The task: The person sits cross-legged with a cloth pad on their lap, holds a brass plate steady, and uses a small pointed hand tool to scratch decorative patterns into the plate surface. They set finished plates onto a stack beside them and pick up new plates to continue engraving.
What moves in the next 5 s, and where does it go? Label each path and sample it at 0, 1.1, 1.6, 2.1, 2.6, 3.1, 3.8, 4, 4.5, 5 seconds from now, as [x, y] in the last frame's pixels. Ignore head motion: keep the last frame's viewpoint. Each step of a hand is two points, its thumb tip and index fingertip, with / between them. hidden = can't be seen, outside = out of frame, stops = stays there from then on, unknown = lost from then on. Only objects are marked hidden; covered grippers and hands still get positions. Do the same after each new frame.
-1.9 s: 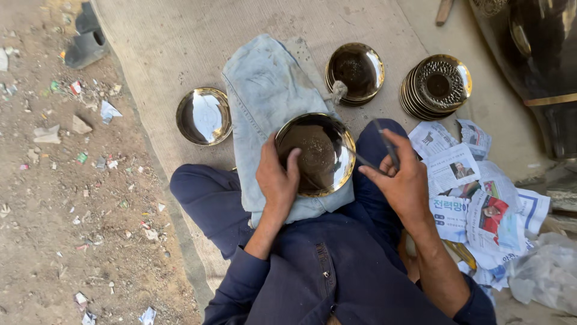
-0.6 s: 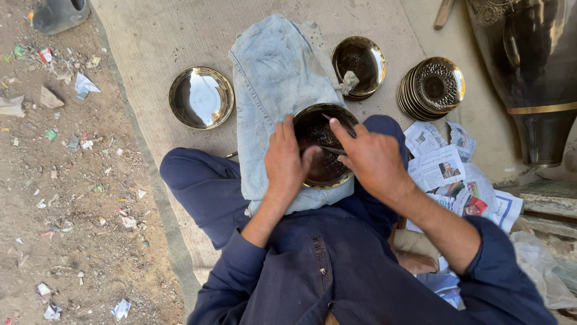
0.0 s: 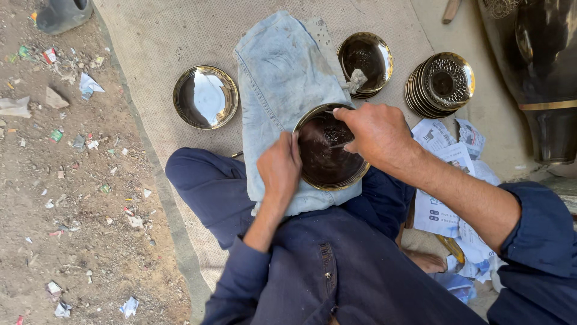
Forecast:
metal divider engraving tool: [343, 143] [392, 146] [395, 147] [393, 150] [393, 152] [403, 143] [400, 142] [393, 142] [421, 131] [454, 108]
dark brass plate: [331, 147] [365, 146] [368, 152] [363, 153] [365, 154] [372, 149] [372, 148] [367, 147] [373, 140] [377, 133]
left hand: [297, 134]/[291, 145] [362, 119]/[349, 123] [345, 150]/[336, 162] [347, 130]/[336, 142] [371, 117]/[357, 122] [355, 146]/[346, 157] [355, 151]/[347, 164] [363, 117]/[349, 122] [344, 135]/[340, 138] [276, 130]/[270, 133]
right hand: [349, 149]/[336, 112] [396, 151]/[392, 118] [400, 153]/[389, 117] [397, 155]/[391, 120] [398, 157]/[392, 123] [408, 149]/[403, 113] [405, 147]/[401, 111] [397, 148]/[395, 115] [412, 148]/[424, 111] [433, 113]/[442, 107]

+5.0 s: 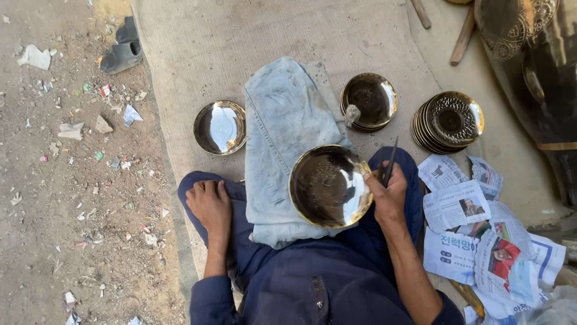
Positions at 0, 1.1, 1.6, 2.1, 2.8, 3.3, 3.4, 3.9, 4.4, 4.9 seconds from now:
metal divider engraving tool: [388, 170] [397, 176] [391, 172] [363, 190] [336, 185] [331, 177] [327, 175] [325, 180] stops
dark brass plate: [331, 186] [364, 102] stops
dark brass plate: [221, 127] [219, 127] [198, 150] [325, 177] [332, 177] [331, 178] [329, 178] stops
left hand: [220, 182]/[215, 184] [214, 136]/[203, 148] [159, 157]/[164, 156] [316, 178]/[288, 150] [320, 185]/[287, 148] [304, 166]/[293, 149] [301, 152]/[294, 151] [285, 190]/[281, 202] [290, 159]/[282, 169] [308, 146]/[297, 148]
right hand: [367, 173]/[377, 167] [382, 170]/[394, 165] [373, 172]/[387, 164] [358, 195]/[371, 161] [336, 195]/[334, 162] [334, 186]/[327, 151] [332, 181]/[319, 149] [331, 187]/[323, 152] stops

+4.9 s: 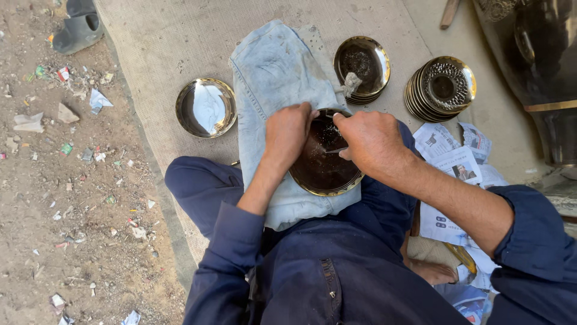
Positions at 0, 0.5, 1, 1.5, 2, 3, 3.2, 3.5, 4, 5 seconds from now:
metal divider engraving tool: [337, 149] [335, 151] [337, 156] [336, 158] [333, 159] [393, 152] [414, 130] [450, 104] [408, 115] [405, 146]
dark brass plate: [326, 153] [325, 154] [325, 161] [325, 161] [323, 161] [332, 162] [359, 150] [393, 102] [366, 66] [366, 66]
dark brass plate: [206, 107] [206, 107] [206, 107] [206, 107] [206, 107] [206, 107] [206, 107] [206, 107] [206, 107] [252, 136]
left hand: [316, 113]/[303, 117] [292, 149]/[282, 159] [289, 165]/[283, 181] [304, 127]/[294, 134] [306, 126]/[293, 131] [303, 180]/[291, 187] [298, 182]/[296, 180] [298, 181]/[295, 181] [233, 145]/[240, 157] [200, 149]/[210, 157]
right hand: [344, 155]/[339, 119] [341, 158]/[337, 122] [342, 162]/[333, 124] [340, 163]/[334, 128] [337, 164]/[331, 127] [368, 162]/[381, 152] [396, 138]/[400, 132] [425, 109]/[437, 106] [390, 119]/[401, 115] [384, 149]/[403, 133]

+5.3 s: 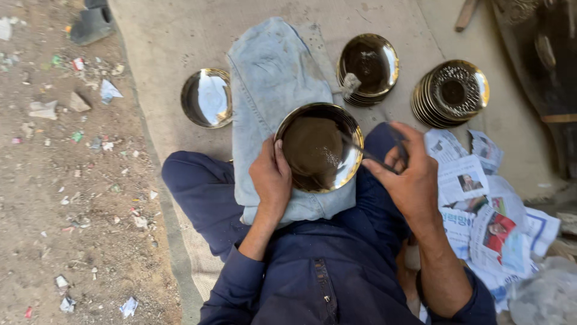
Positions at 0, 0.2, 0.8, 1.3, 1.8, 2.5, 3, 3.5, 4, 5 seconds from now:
metal divider engraving tool: [389, 158] [354, 167] [334, 157] [319, 144] [322, 145] [325, 150] [327, 151] [327, 151] [328, 151] [336, 157]
left hand: [284, 141]/[275, 129] [317, 158]/[270, 124] [318, 157]/[271, 119] [290, 113]/[279, 120] [276, 152]/[271, 165] [284, 145]/[273, 155] [282, 166]/[278, 178] [291, 120]/[280, 131] [297, 120]/[285, 127] [285, 170]/[279, 186]
right hand: [369, 164]/[397, 127] [349, 174]/[352, 133] [334, 169]/[328, 128] [328, 150]/[307, 114] [331, 151]/[323, 114] [334, 156]/[330, 121] [334, 158]/[329, 121] [331, 157]/[329, 122] [334, 157]/[334, 123] [340, 165]/[343, 124]

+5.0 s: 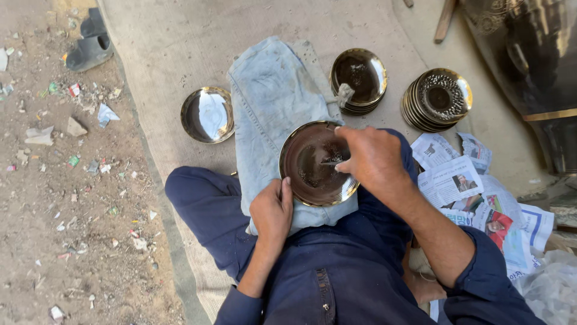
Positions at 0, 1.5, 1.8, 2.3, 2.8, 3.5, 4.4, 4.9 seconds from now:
metal divider engraving tool: [334, 162] [389, 119] [387, 147] [380, 143] [403, 160] [347, 173] [342, 174] [339, 173]
dark brass plate: [320, 163] [357, 75] stops
dark brass plate: [208, 115] [208, 115] [205, 111] [204, 135] [290, 148] [326, 164] stops
left hand: [287, 177]/[282, 193] [202, 145]/[184, 146] [199, 118]/[193, 126] [186, 146]/[186, 139] [245, 148]/[249, 159] [326, 174]/[283, 136] stops
right hand: [339, 170]/[340, 131] [373, 114]/[387, 110] [370, 148]/[385, 142] [364, 146]/[378, 138] [380, 168]/[410, 138] [347, 183]/[343, 144] [345, 187]/[339, 150] [343, 188]/[336, 151]

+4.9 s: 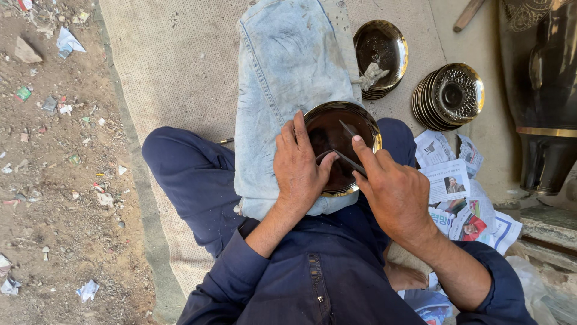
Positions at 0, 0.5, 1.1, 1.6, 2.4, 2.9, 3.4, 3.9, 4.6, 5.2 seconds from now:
metal divider engraving tool: [353, 162] [353, 162] [351, 160] [344, 146] [345, 148] [346, 147] [345, 150] [345, 149] [339, 145] [338, 151]
dark brass plate: [338, 148] [338, 149] [337, 149] [329, 150] [334, 150] [332, 149] [332, 150] [332, 150] [328, 152] [325, 151]
left hand: [334, 157]/[298, 111] [334, 157]/[298, 112] [333, 157]/[297, 113] [315, 111]/[302, 116] [319, 105]/[304, 112] [298, 126]/[283, 133] [293, 172]/[286, 184] [296, 119]/[296, 121] [288, 128]/[281, 135] [311, 105]/[296, 111]
right hand: [353, 177]/[357, 138] [353, 177]/[355, 138] [351, 175]/[355, 134] [350, 155]/[336, 114] [350, 157]/[351, 113] [350, 155]/[354, 110] [350, 158]/[351, 112] [348, 159]/[353, 114] [344, 151]/[330, 111] [343, 160]/[346, 115]

